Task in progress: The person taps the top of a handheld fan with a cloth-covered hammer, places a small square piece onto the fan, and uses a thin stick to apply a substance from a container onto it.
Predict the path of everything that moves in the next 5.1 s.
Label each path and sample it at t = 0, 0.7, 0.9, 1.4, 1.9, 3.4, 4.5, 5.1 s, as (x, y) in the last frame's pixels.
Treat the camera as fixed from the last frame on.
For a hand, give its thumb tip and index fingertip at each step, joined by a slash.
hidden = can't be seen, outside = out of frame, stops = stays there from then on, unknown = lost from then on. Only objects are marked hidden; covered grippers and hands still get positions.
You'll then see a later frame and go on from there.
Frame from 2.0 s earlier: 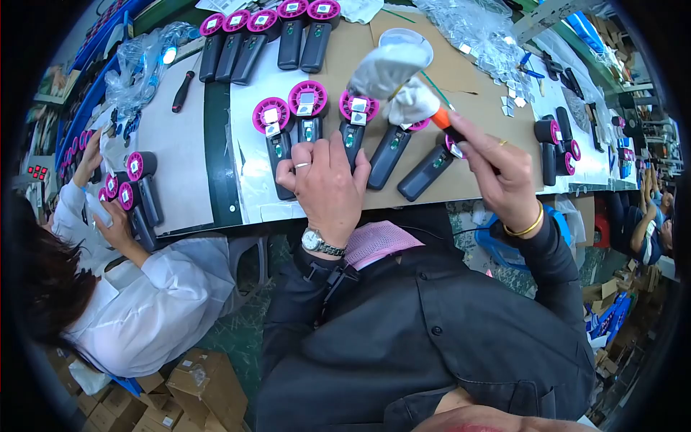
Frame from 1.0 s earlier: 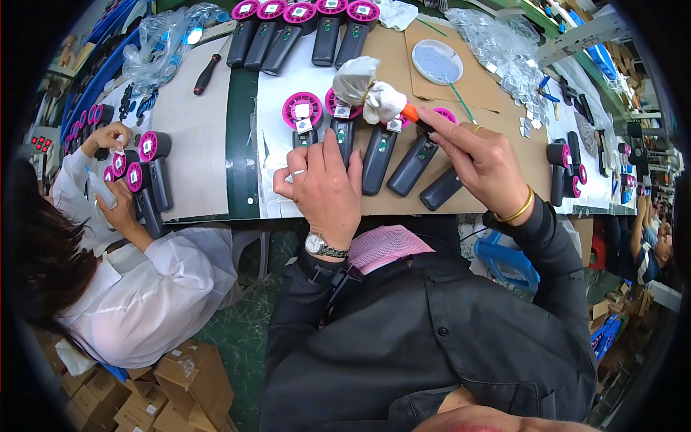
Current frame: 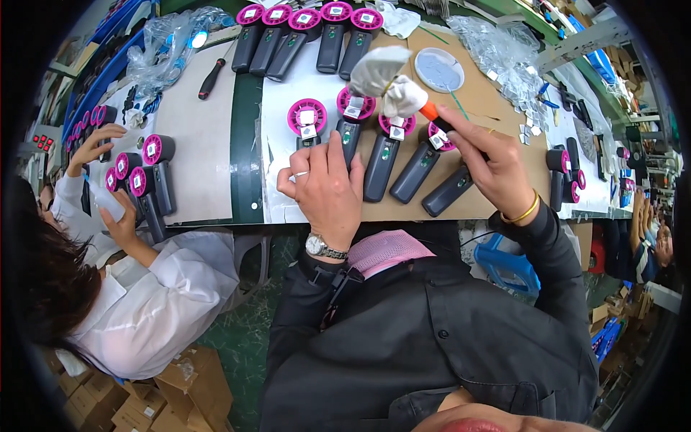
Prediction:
cloth-covered hammer with orange and black handle: (422, 107) (364, 126) (369, 115) (387, 102) (364, 117) (565, 120) (556, 111) (556, 111)
black and pink handheld fan: (308, 138) (309, 151) (308, 152) (310, 146) (305, 148) (367, 120) stops
black and pink handheld fan: (459, 181) (459, 181) (459, 181) (459, 181) (459, 181) (459, 181) (455, 161) (467, 165)
left hand: (357, 158)/(336, 136) (318, 162)/(293, 156) (317, 162)/(292, 154) (321, 162)/(296, 150) (316, 161)/(291, 149) (432, 156)/(431, 136) (471, 183)/(465, 163) (474, 187)/(464, 173)
right hand: (455, 140)/(439, 110) (408, 152)/(377, 125) (411, 147)/(384, 114) (424, 142)/(400, 105) (408, 142)/(382, 115) (563, 130)/(555, 133) (523, 131)/(520, 126) (479, 117)/(486, 114)

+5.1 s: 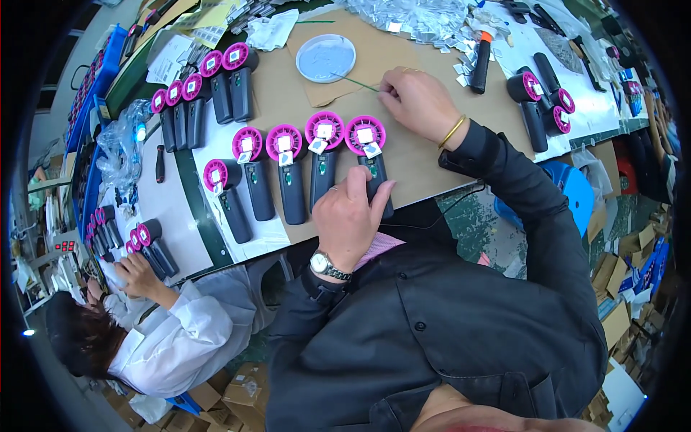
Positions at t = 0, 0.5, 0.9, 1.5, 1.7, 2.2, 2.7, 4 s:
thin green stick: (361, 83) (363, 62) stops
black and pink handheld fan: (373, 165) (369, 164) (369, 164) (369, 164) (369, 164) (370, 166) (369, 160) (365, 183)
small white square piece: (371, 149) (371, 149) (371, 149) (361, 136) (362, 134) (364, 134) (362, 129) hidden
left hand: (389, 186)/(365, 179) (361, 175)/(344, 180) (348, 169)/(335, 135) (355, 159)/(347, 102) (358, 157)/(348, 99) (358, 155)/(349, 97) (359, 145)/(351, 100) (308, 152)/(298, 102)
right hand: (381, 97)/(390, 89) (377, 65)/(377, 57) (391, 103)/(393, 90) (377, 143)/(371, 129) (374, 139)/(368, 128) (371, 139)/(369, 124) (369, 132)/(370, 118) (326, 135)/(321, 124)

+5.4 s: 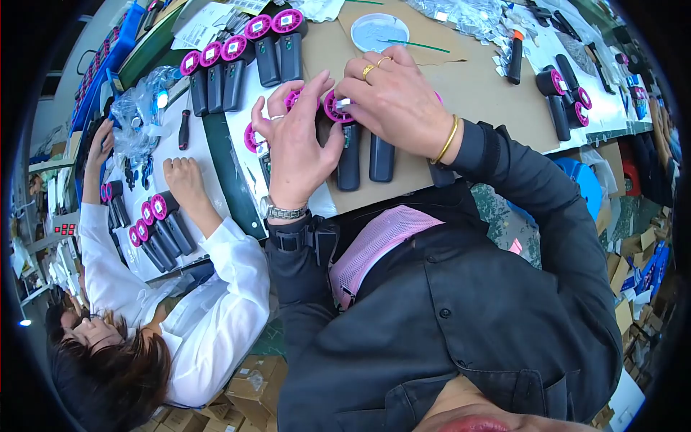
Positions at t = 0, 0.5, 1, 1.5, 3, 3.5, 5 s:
black and pink handheld fan: (299, 114) (299, 114) (299, 114) (299, 114) (306, 138) (308, 151) (308, 151)
small white square piece: (262, 149) (262, 149) (262, 149) (262, 149) hidden (268, 150) (269, 129)
left hand: (333, 124)/(329, 74) (343, 121)/(329, 69) (347, 120)/(328, 73) (342, 127)/(325, 79) (296, 126)/(271, 82) (255, 175)/(225, 137) (264, 157)/(228, 126)
right hand: (352, 114)/(346, 94) (354, 105)/(349, 92) (354, 107)/(352, 95) (357, 127)/(354, 110) (309, 118)/(313, 110) (267, 155)/(250, 140) (262, 140)/(264, 137)

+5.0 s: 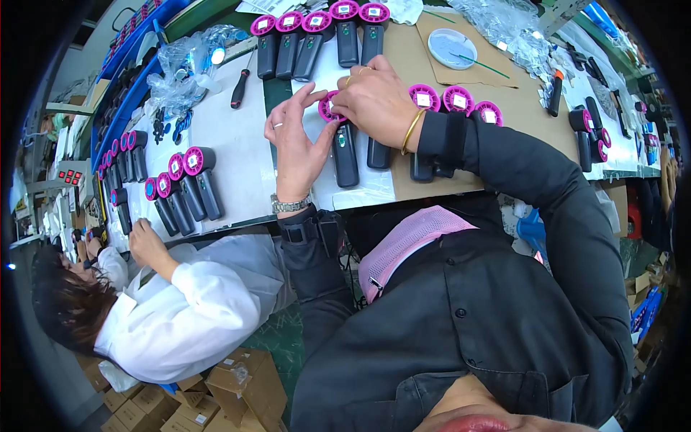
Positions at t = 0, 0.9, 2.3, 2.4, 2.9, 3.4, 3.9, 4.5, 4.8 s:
black and pink handheld fan: (341, 136) (421, 187) (315, 141) (314, 144) (334, 138) stops
black and pink handheld fan: (378, 140) (378, 140) (378, 140) (378, 140) (391, 117) (498, 182) (515, 206) (384, 131) (410, 116)
small white square piece: (334, 106) (371, 183) (291, 117) stops
small white square piece: hidden (400, 88) (400, 88) (400, 88) (400, 88) (466, 182) (480, 216) (389, 89) (389, 89)
left hand: (337, 124)/(313, 84) (423, 204)/(377, 172) (319, 146)/(279, 131) (319, 143)/(282, 128) (406, 125)/(356, 90) (492, 207)/(441, 145) (516, 223)/(478, 155) (382, 127)/(333, 105) (396, 117)/(350, 88)
right hand: (341, 108)/(341, 106) (413, 208)/(417, 109) (522, 161)/(501, 167) (522, 161)/(503, 166) (507, 163)/(500, 136) (499, 193)/(501, 124) (499, 221)/(511, 151) (517, 151)/(499, 154) (517, 149)/(502, 156)

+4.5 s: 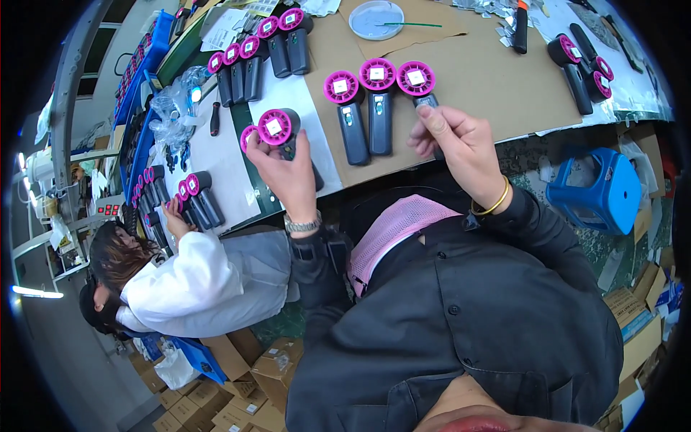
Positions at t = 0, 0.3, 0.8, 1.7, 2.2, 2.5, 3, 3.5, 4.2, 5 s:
black and pink handheld fan: (284, 143) (289, 128) stops
black and pink handheld fan: (348, 114) (348, 114) (347, 123) (393, 156) (314, 123) (317, 114) stops
black and pink handheld fan: (379, 104) (379, 104) (379, 104) (379, 104) (379, 104) (379, 104) (381, 124) (407, 149) (407, 159) (412, 170)
small white square piece: (340, 86) (340, 86) (340, 86) (395, 165) (311, 89) stops
small white square piece: (377, 73) (377, 73) (377, 73) (377, 73) (377, 73) (377, 73) (377, 73) (403, 159) (406, 169) (412, 188)
left hand: (304, 132)/(260, 128) (313, 119)/(263, 111) (369, 124)/(303, 98) (415, 168)/(371, 117) (336, 116)/(290, 102) (357, 102)/(302, 80) (404, 127)/(340, 89) (428, 169)/(367, 107) (433, 174)/(391, 115) (436, 186)/(395, 122)
right hand: (422, 115)/(410, 125) (426, 113)/(415, 125) (405, 124)/(404, 92) (393, 169)/(401, 97) (432, 99)/(419, 96) (440, 98)/(426, 102) (422, 111)/(420, 83) (412, 160)/(416, 85) (414, 173)/(416, 108) (422, 189)/(428, 112)

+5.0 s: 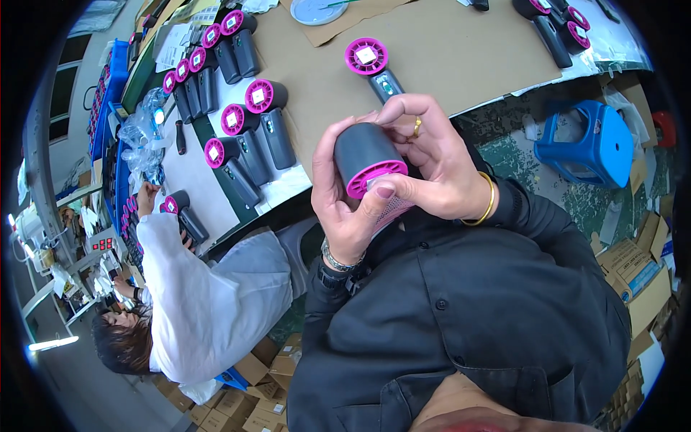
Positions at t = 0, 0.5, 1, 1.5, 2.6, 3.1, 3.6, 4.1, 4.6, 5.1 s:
black and pink handheld fan: (371, 167) (331, 127) (299, 112) stops
black and pink handheld fan: (382, 83) (382, 83) (382, 83) (367, 90) (392, 145) (341, 100) stops
small white square piece: (379, 184) (288, 85) stops
small white square piece: (366, 55) (366, 55) (366, 55) (366, 55) (396, 155) (326, 72) stops
left hand: (395, 184)/(344, 119) (357, 131)/(290, 104) (365, 99)/(312, 78) (390, 97)/(311, 63) (414, 159)/(364, 100) (370, 116)/(312, 83) (381, 146)/(357, 106) (389, 134)/(360, 92) (392, 128)/(367, 90) (392, 128)/(366, 94)
right hand: (380, 191)/(376, 101) (395, 93)/(391, 59) (401, 81)/(398, 61) (392, 88)/(409, 39) (395, 155)/(393, 79) (371, 51)/(367, 30) (378, 1)/outside (364, 5)/outside outside outside/(362, 3)

